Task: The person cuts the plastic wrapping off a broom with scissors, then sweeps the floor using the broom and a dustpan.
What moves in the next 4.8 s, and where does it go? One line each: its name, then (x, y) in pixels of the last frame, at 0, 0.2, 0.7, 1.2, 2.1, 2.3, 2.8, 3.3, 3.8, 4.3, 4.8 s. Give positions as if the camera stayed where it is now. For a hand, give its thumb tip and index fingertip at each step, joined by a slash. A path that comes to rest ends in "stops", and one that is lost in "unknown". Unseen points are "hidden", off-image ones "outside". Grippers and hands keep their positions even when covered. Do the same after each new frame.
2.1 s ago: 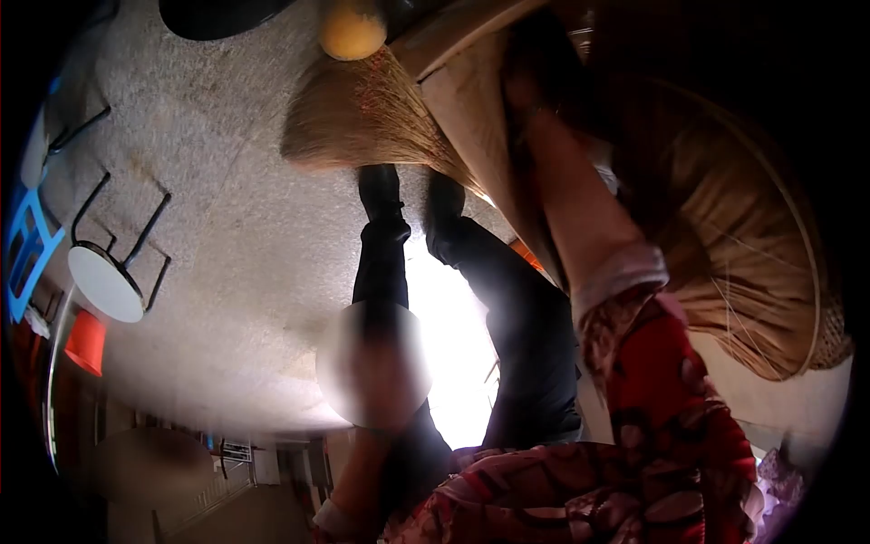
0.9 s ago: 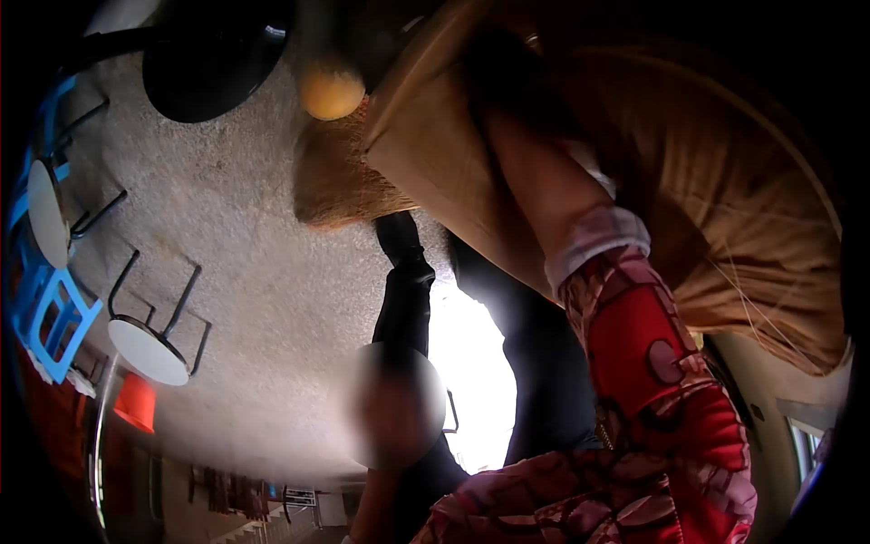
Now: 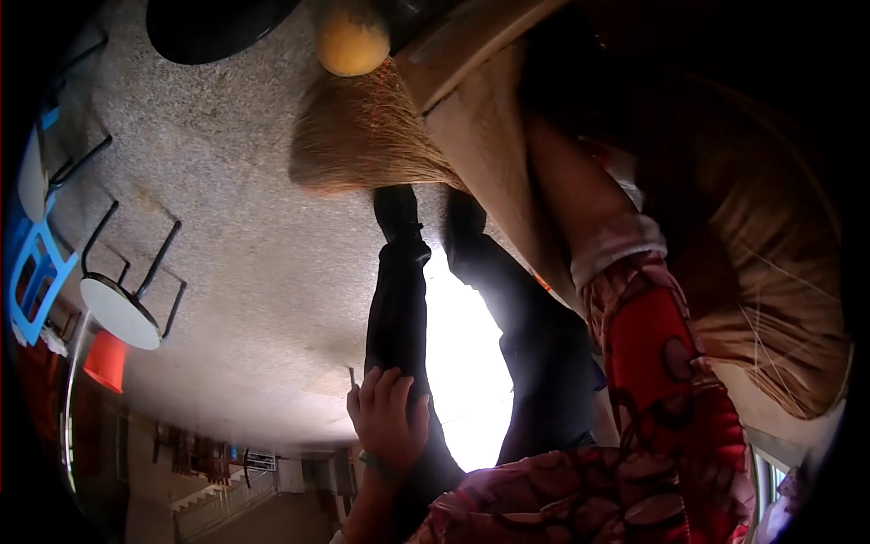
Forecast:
scissors with red and yellow handles: hidden hidden (606, 175) (509, 464) outside outside outside outside (497, 490) (487, 384) (492, 389)
straw broom with green-banded handle: (401, 143) (401, 143) (401, 143) (401, 143) (401, 143) (401, 143) (401, 143) (401, 143) (401, 143) (466, 149) (427, 185)
left hand: (421, 398)/(406, 380) (428, 400)/(413, 385) (436, 407)/(427, 397) (516, 460)/(535, 433) outside outside outside outside (519, 466)/(500, 469) (503, 237)/(523, 217) (495, 295)/(511, 274)
right hand: (483, 43)/(490, 32) (506, 48)/(513, 36) (620, 207)/(633, 158) (574, 473)/(572, 449) outside outside outside outside (500, 506)/(485, 497) (479, 405)/(476, 400) (485, 400)/(476, 398)

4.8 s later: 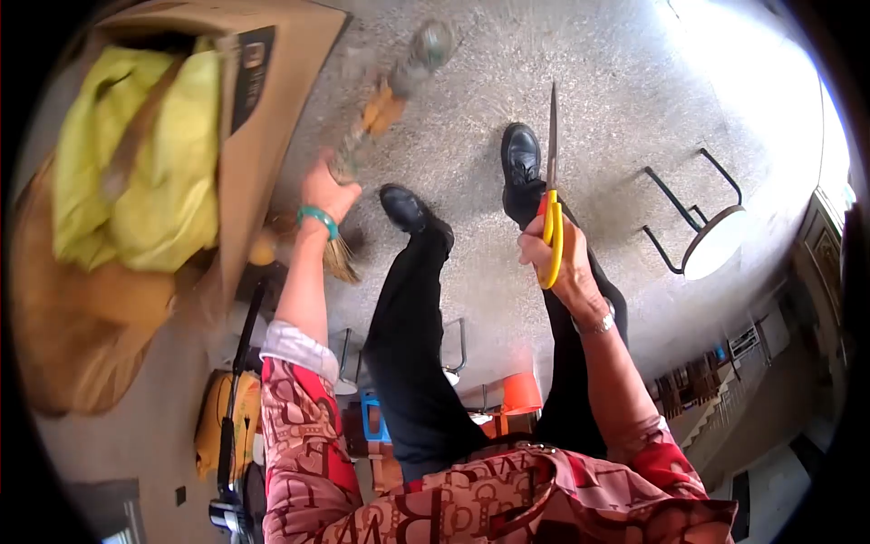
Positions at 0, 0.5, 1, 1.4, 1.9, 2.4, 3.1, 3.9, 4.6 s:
scissors with red and yellow handles: (552, 193) outside outside outside outside outside outside outside outside
straw broom with green-banded handle: (343, 170) (406, 354) (384, 482) outside outside outside outside outside outside
left hand: (350, 183)/(331, 156) (407, 438)/(423, 440) outside unknown
right hand: (525, 243)/(532, 243) outside outside outside outside outside outside outside outside

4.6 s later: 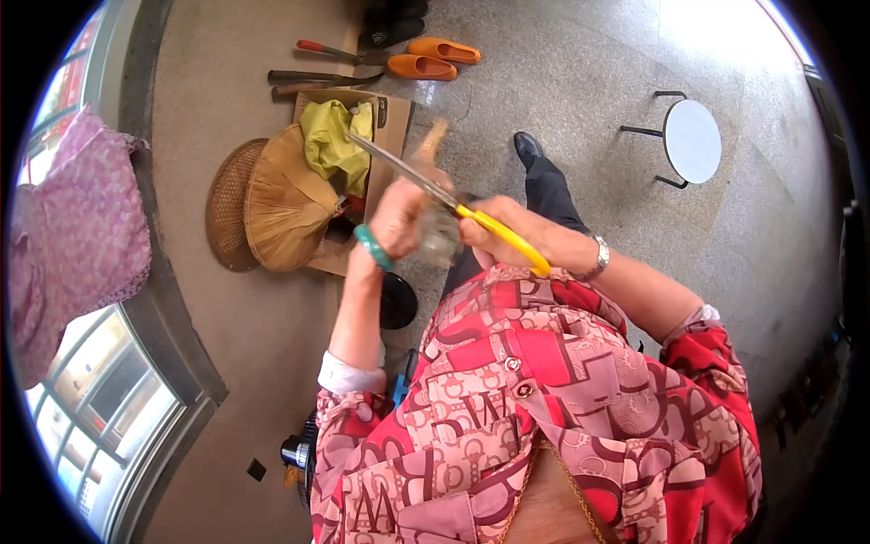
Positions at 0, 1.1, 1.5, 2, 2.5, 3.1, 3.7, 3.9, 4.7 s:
scissors with red and yellow handles: (458, 208) (494, 167) (489, 180) (500, 153) (487, 170) (471, 180) (464, 185) stops
straw broom with green-banded handle: (430, 184) (380, 167) (367, 157) (365, 161) (363, 147) (366, 141) (374, 145) (375, 148) (375, 154)
clear plastic wrapping: hidden (377, 123) (355, 151) (330, 182) (358, 137) (347, 140) (361, 147) (363, 151) (377, 167)
left hand: (434, 197)/(433, 180) (382, 181)/(366, 145) (370, 172)/(342, 120) (341, 184)/(337, 139) (367, 166)/(355, 116) (366, 166)/(329, 120) (377, 171)/(340, 132) (379, 174)/(342, 135) (393, 181)/(355, 145)
right hand: (455, 243)/(478, 244) (484, 202)/(509, 179) (490, 226)/(509, 175) (490, 194)/(515, 173) (493, 227)/(508, 163) (473, 232)/(491, 174) (464, 237)/(483, 183) (463, 242)/(482, 190) (458, 228)/(485, 203)

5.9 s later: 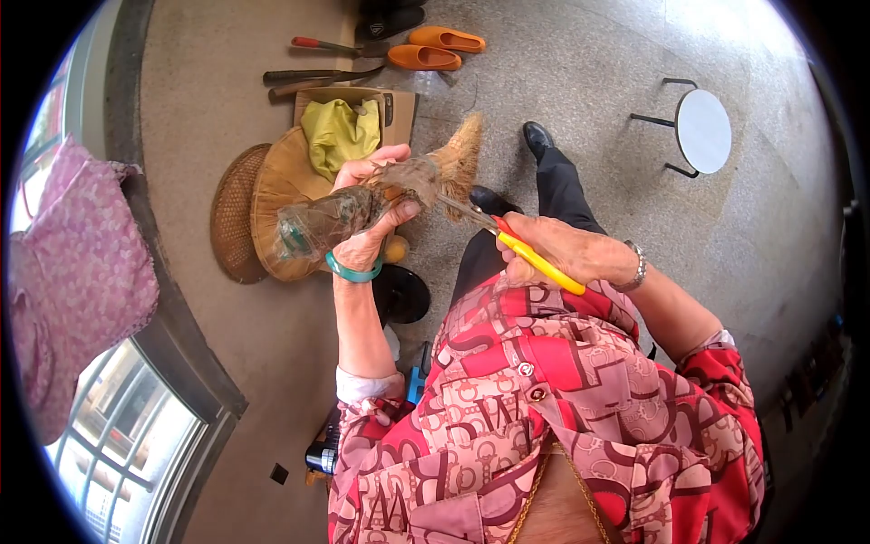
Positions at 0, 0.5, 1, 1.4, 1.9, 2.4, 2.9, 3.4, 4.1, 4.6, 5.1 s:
scissors with red and yellow handles: (498, 228) (485, 213) (487, 226) (521, 182) (445, 181) (481, 144) (463, 184) (443, 216) (431, 276) (427, 278) (426, 263)
straw broom with green-banded handle: (401, 185) (405, 189) (416, 193) (406, 199) (414, 212) (377, 241) (363, 280) (372, 268) (381, 264) stops
clear plastic wrapping: (412, 181) (427, 192) (422, 194) (408, 201) (448, 211) (478, 171) (502, 139) (498, 158) (494, 183) stops
left hand: (420, 214)/(378, 167) (429, 213)/(408, 169) (433, 220)/(415, 176) (418, 220)/(400, 181) (429, 232)/(411, 193) (381, 255)/(358, 249) (370, 278)/(356, 279) (390, 270)/(353, 263) (396, 271)/(362, 265) (398, 271)/(377, 266) (399, 279)/(367, 273)
right hand: (502, 266)/(519, 248) (485, 271)/(510, 210) (488, 270)/(511, 235) (524, 205)/(508, 220) (446, 229)/(453, 198) (481, 181)/(487, 172) (468, 193)/(462, 168) (441, 244)/(443, 211) (439, 296)/(448, 271) (428, 302)/(457, 284) (428, 294)/(445, 275)

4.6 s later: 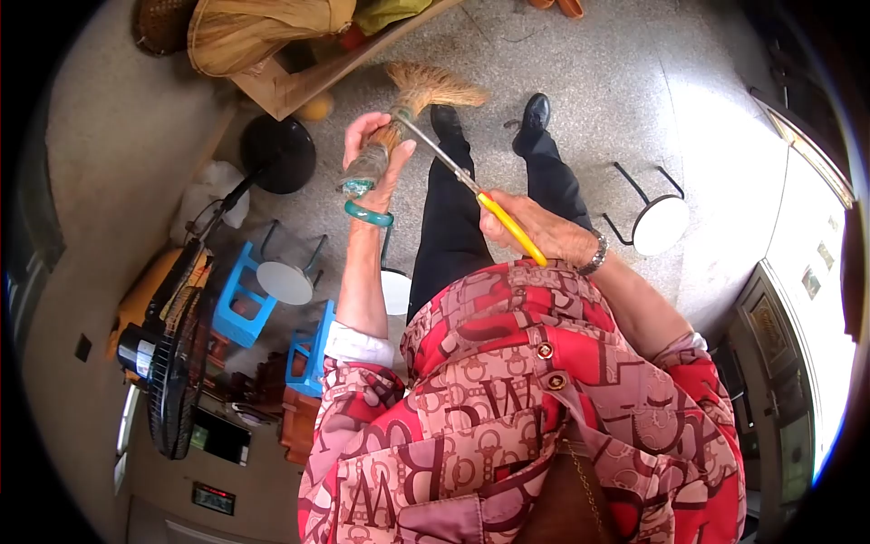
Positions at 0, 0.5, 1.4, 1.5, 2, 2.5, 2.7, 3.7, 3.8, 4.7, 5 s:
scissors with red and yellow handles: (476, 190) (477, 170) (445, 197) (458, 195) (439, 120) (300, 70) (305, 63) hidden hidden hidden hidden
straw broom with green-banded handle: (396, 125) (389, 129) (373, 132) (370, 126) (374, 158) (372, 173) (377, 176) (365, 160) (382, 144) (648, 124) (598, 136)
left hand: (414, 148)/(382, 120) (403, 158)/(359, 120) (391, 153)/(344, 121) (388, 157)/(353, 125) (400, 186)/(378, 177) (401, 227)/(386, 223) (403, 236)/(387, 235) (396, 211)/(380, 210) (416, 186)/(397, 185) (591, 200)/(585, 175) (569, 205)/(563, 188)
right hand: (479, 229)/(497, 219) (461, 211)/(483, 198) (449, 226)/(477, 209) (457, 227)/(482, 212) (451, 140)/(460, 127) (301, 74)/(315, 72) (305, 61)/(318, 60) (398, 96)/(406, 97) (440, 111)/(453, 127) (641, 127)/(634, 132) (597, 146)/(593, 151)

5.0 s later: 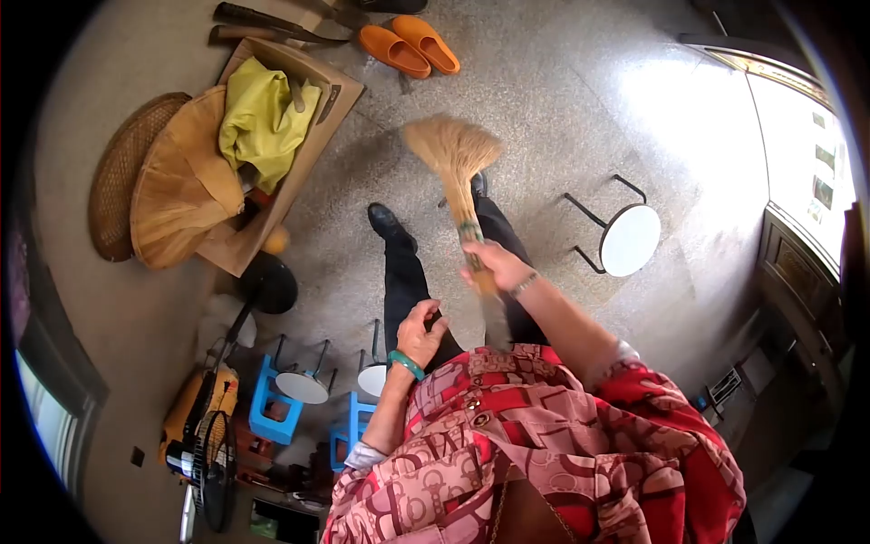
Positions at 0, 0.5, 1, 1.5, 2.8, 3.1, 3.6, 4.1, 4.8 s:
straw broom with green-banded handle: (468, 228) (423, 200) (416, 233) (493, 273) (705, 166) (711, 137) (734, 70) (730, 4) outside
left hand: (444, 320)/(436, 305) (409, 335)/(402, 323) (398, 339)/(392, 329) (401, 328)/(397, 318) (469, 53)/(462, 54) outside unknown
right hand: (466, 243)/(468, 246) (420, 215)/(426, 220) (417, 257)/(429, 254) (497, 303)/(505, 297) (701, 222)/(704, 218) (708, 165)/(709, 175) (743, 96)/(741, 104) (751, 27)/(746, 32) unknown

